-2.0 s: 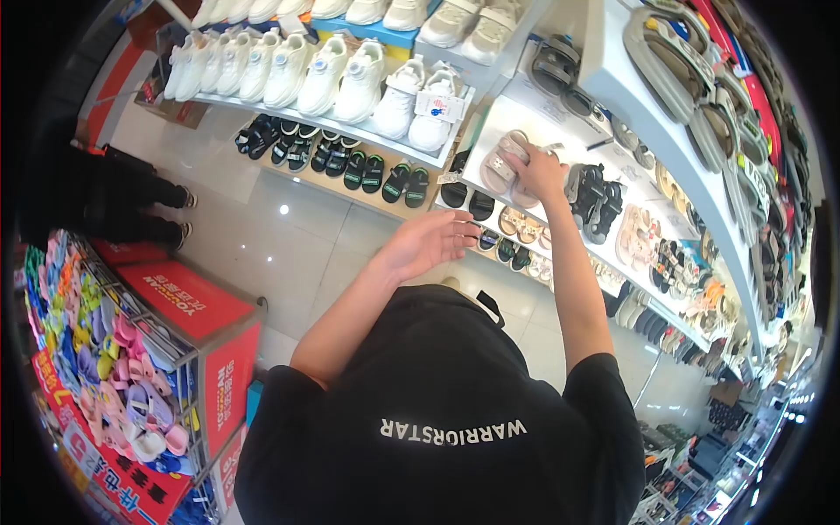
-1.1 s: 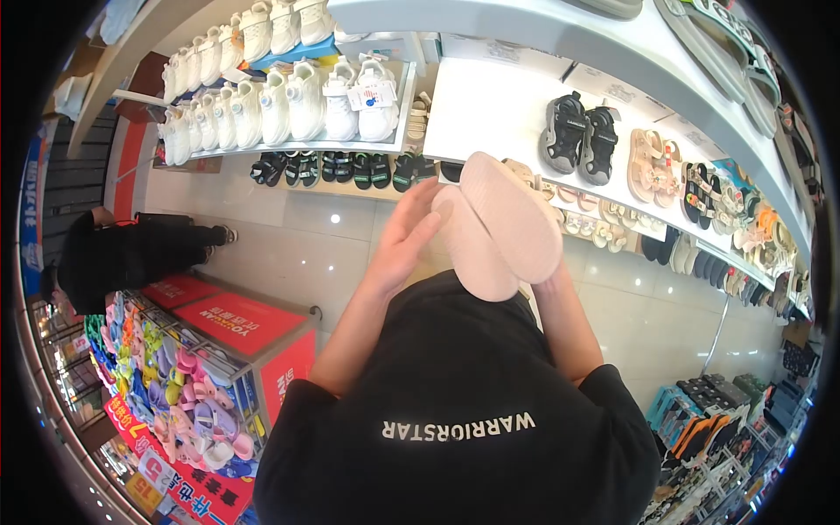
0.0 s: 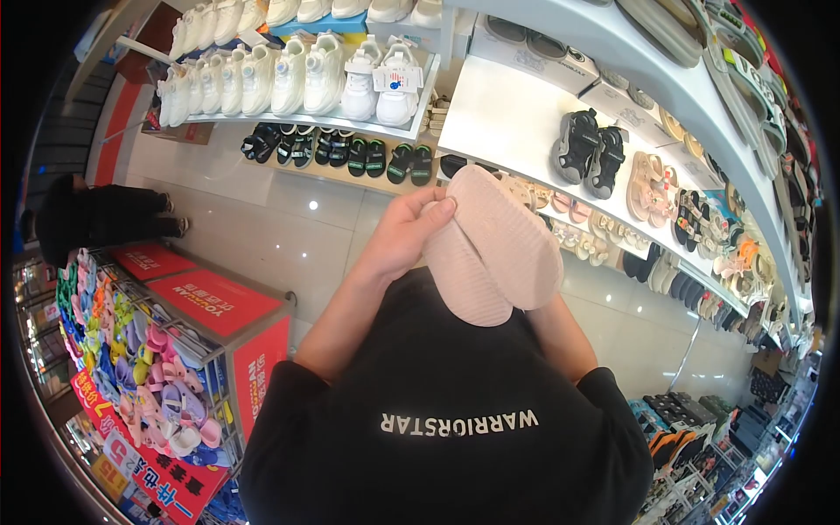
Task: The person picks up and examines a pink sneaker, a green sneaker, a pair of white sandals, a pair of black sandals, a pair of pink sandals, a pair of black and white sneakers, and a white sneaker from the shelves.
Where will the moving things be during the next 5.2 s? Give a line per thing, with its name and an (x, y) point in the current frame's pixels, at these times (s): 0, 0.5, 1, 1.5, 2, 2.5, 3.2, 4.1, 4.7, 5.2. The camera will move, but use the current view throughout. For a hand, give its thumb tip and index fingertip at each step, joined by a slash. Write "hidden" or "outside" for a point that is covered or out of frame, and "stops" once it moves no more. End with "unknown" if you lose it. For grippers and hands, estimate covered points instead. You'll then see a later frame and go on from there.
pair of pink sandals: (495, 244) (493, 238) (486, 189) (485, 196) (479, 199) (480, 200) (476, 194) (502, 115) stops
left hand: (447, 200)/(464, 201) (442, 198)/(455, 188) (460, 225)/(472, 199) (464, 228)/(472, 203) (455, 228)/(462, 204) (456, 225)/(464, 203) (454, 227)/(464, 199) outside outside (118, 500)/(133, 491)
right hand: (527, 211)/(489, 199) (525, 213)/(496, 197) (499, 193)/(507, 189) (502, 195)/(513, 196) (497, 202)/(504, 198) (499, 202)/(506, 198) (496, 201)/(503, 192) (497, 111)/(507, 105) (505, 109)/(519, 94) (493, 134)/(506, 122)

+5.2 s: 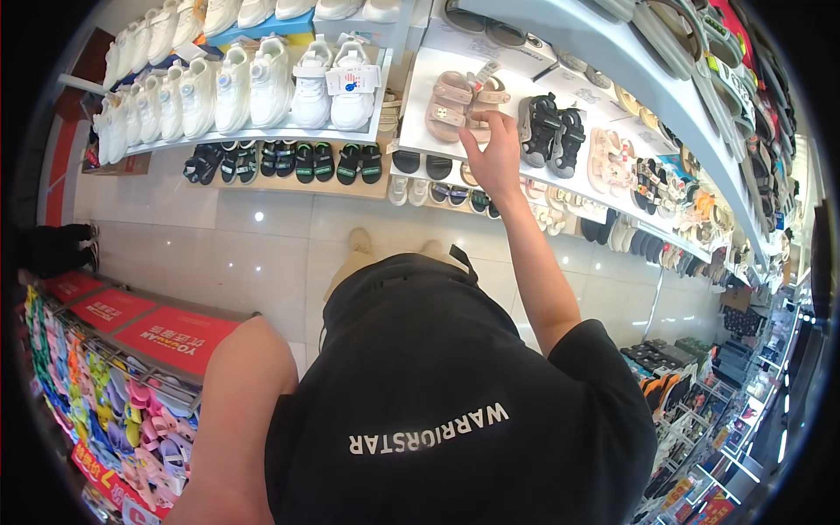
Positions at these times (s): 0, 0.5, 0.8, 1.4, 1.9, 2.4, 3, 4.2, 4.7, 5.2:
pair of white velcro-strap sneakers: (332, 87) (332, 87) (332, 87) (332, 87) (332, 87) (340, 94) (247, 216) (194, 210) (196, 221) (192, 244)
right hand: (464, 131)/(477, 117) (410, 176)/(422, 160) (404, 181)/(414, 162) (378, 193)/(384, 173) (302, 82)/(325, 53) (301, 90)/(341, 69) (240, 209)/(223, 179) (186, 197)/(188, 177) (185, 204)/(189, 182) (178, 222)/(185, 191)

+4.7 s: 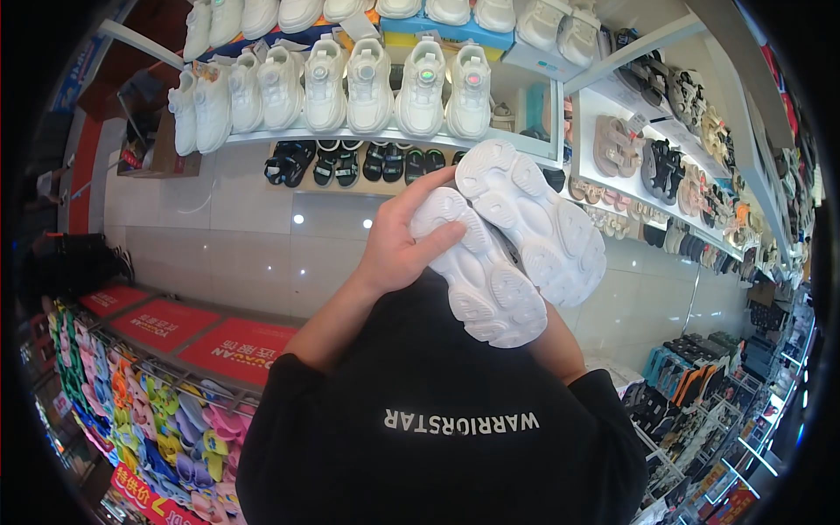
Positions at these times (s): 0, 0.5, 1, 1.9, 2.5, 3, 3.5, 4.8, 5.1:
pair of white velcro-strap sneakers: (507, 244) (504, 268) (474, 212) (537, 160) (532, 111) (537, 114) stops
pair of white dial-lace sneakers: (446, 91) (446, 91) (446, 91) (446, 91) (446, 91) (446, 91) (446, 91) (442, 91) (445, 108)
left hand: (460, 227)/(456, 172) (457, 258)/(455, 201) (398, 244)/(452, 213) (508, 174)/(524, 176) (519, 152)/(500, 142) (530, 157)/(510, 143) (519, 173)/(516, 168) (384, 190)/(400, 166) (382, 179)/(398, 169)
right hand: (534, 229)/(485, 197) (533, 249)/(487, 207) (472, 228)/(492, 195) (524, 155)/(546, 135) (523, 109)/(536, 91) (529, 108)/(539, 94) (527, 111)/(540, 88) (420, 81)/(441, 64) (424, 100)/(456, 80)

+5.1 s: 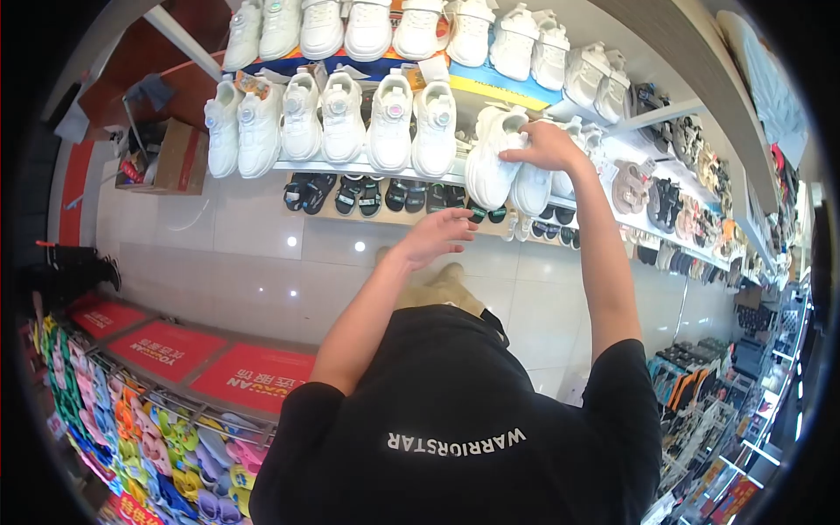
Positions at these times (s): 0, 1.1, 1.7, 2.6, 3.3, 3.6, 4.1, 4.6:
pair of white dial-lace sneakers: (509, 160) (494, 314) (501, 335) (501, 305) (519, 288) (530, 251) (519, 157) (518, 147)
left hand: (467, 227)/(472, 216) (472, 365)/(461, 260) (447, 287)/(483, 268) (449, 323)/(477, 280) (471, 300)/(491, 271) (496, 265)/(507, 249) (496, 183)/(498, 182) (494, 178)/(466, 151)
right hand: (504, 156)/(522, 136) (513, 364)/(518, 333) (510, 367)/(514, 314) (502, 293)/(519, 255) (529, 282)/(531, 248) (530, 252)/(543, 216) (515, 158)/(523, 132) (512, 149)/(518, 119)

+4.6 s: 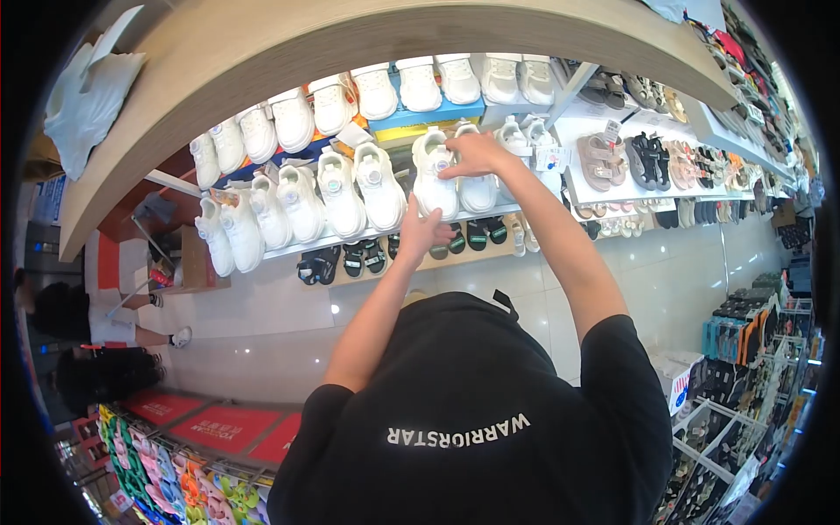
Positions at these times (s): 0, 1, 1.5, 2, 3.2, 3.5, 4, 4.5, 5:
single white dial-lace sneaker: (379, 186) (379, 186) (379, 186) (374, 187) (340, 312) (320, 312) (309, 313) (315, 314) (320, 308)
left hand: (439, 212)/(412, 195) (452, 262)/(425, 238) (428, 299)/(426, 291) (343, 302)/(350, 290) (285, 299)/(345, 262) (277, 327)/(318, 269) (281, 338)/(302, 276) (277, 330)/(311, 275) (276, 306)/(318, 275)
right hand: (444, 179)/(446, 147) (453, 192)/(472, 148) (441, 188)/(460, 147) (364, 192)/(360, 158) (340, 325)/(326, 301) (333, 330)/(317, 305) (323, 337)/(323, 304) (328, 348)/(333, 306) (337, 323)/(326, 300)

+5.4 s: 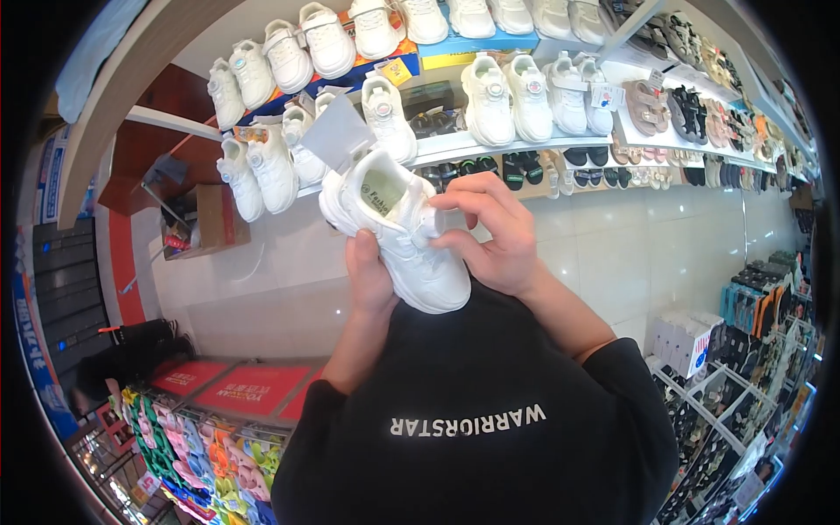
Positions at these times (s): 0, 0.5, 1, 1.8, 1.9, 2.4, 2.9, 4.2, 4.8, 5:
single white dial-lace sneaker: (399, 231) (392, 232) (392, 237) (367, 239) (364, 240) (341, 262) (394, 239) (411, 248) (406, 235) (402, 235)
left hand: (351, 228)/(392, 194) (350, 236)/(381, 193) (353, 244)/(379, 199) (383, 279)/(345, 207) (386, 283)/(341, 208) (413, 302)/(348, 220) (367, 236)/(381, 196) (370, 205)/(421, 191) (364, 203)/(404, 179) (358, 203)/(399, 179)
right hand: (434, 236)/(438, 203) (435, 240)/(436, 203) (437, 240)/(436, 205) (436, 246)/(439, 202) (436, 249)/(438, 206) (449, 258)/(442, 236) (422, 246)/(450, 238) (445, 200)/(437, 186) (444, 256)/(448, 248) (439, 253)/(443, 244)

